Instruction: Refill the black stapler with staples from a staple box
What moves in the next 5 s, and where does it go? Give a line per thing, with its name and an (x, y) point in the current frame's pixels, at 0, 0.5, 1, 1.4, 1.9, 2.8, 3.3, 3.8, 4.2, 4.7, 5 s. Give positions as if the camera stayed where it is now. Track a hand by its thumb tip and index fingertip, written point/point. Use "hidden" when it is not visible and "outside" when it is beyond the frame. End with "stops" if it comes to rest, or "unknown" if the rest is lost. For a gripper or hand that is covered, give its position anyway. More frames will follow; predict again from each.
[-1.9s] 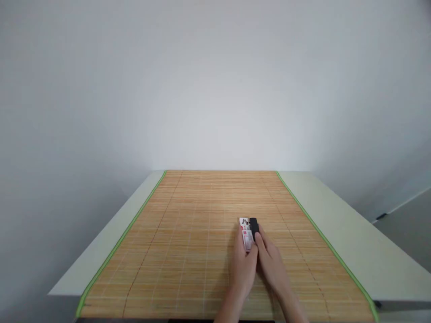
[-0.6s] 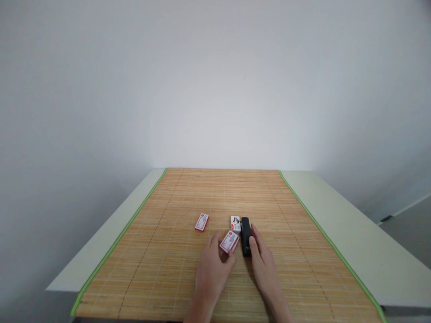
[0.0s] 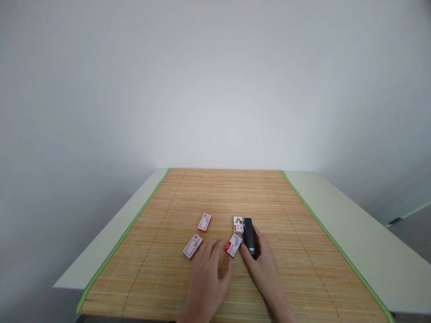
black stapler: (249, 236) (251, 238) (249, 239) (237, 237) (234, 236) (249, 235) stops
red and white staple box: (233, 245) (235, 261) (233, 261) (233, 270) (233, 270) (233, 270) (235, 264) (235, 262) (239, 262) (235, 263) (235, 263)
left hand: (218, 258)/(218, 240) (235, 264)/(244, 250) (237, 255)/(238, 248) (227, 255)/(231, 242) (228, 257)/(230, 241) (228, 260)/(228, 242) (230, 272)/(231, 260) (235, 275)/(233, 257) (228, 271)/(226, 260) (231, 271)/(226, 252) (228, 262)/(225, 240)
right hand: (244, 245)/(252, 226) (250, 245)/(253, 227) (251, 247)/(251, 232) (241, 241)/(236, 230) (232, 239)/(231, 229) (272, 238)/(272, 235) (261, 262)/(258, 260) (247, 270)/(246, 254) (252, 270)/(249, 257) (234, 243)/(232, 237) (230, 239)/(228, 238)

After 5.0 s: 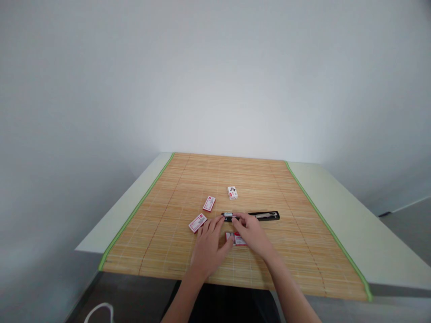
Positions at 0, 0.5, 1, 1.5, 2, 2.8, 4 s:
black stapler: (251, 216) (251, 216) (251, 216) (251, 216) (251, 216) (251, 216) (233, 212)
left hand: (231, 238)/(229, 219) (231, 246)/(229, 226) (228, 246)/(230, 237) (226, 246)/(230, 236) (223, 244)/(229, 231) (231, 246)/(232, 233) (225, 232)/(231, 219)
right hand: (234, 218)/(231, 218) (230, 215)/(229, 216) (237, 241)/(235, 244) (237, 240)/(235, 244) (243, 240)/(240, 233) (253, 243)/(249, 229) (232, 217)/(225, 208)

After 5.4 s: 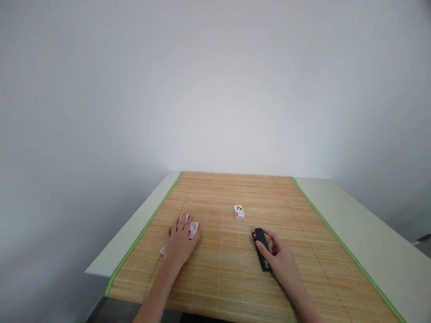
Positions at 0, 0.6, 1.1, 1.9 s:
black stapler: (262, 249) (262, 248) (262, 248) (200, 229)
small white box with black picture: (239, 212) (238, 208) (196, 208) (196, 208)
left hand: (200, 231)/(195, 217) (239, 219)/(246, 212) (186, 213)/(188, 203) (180, 223)/(183, 215)
right hand: (260, 242)/(263, 232) (261, 242)/(263, 233) (262, 240)/(261, 234) (202, 221)/(200, 222)

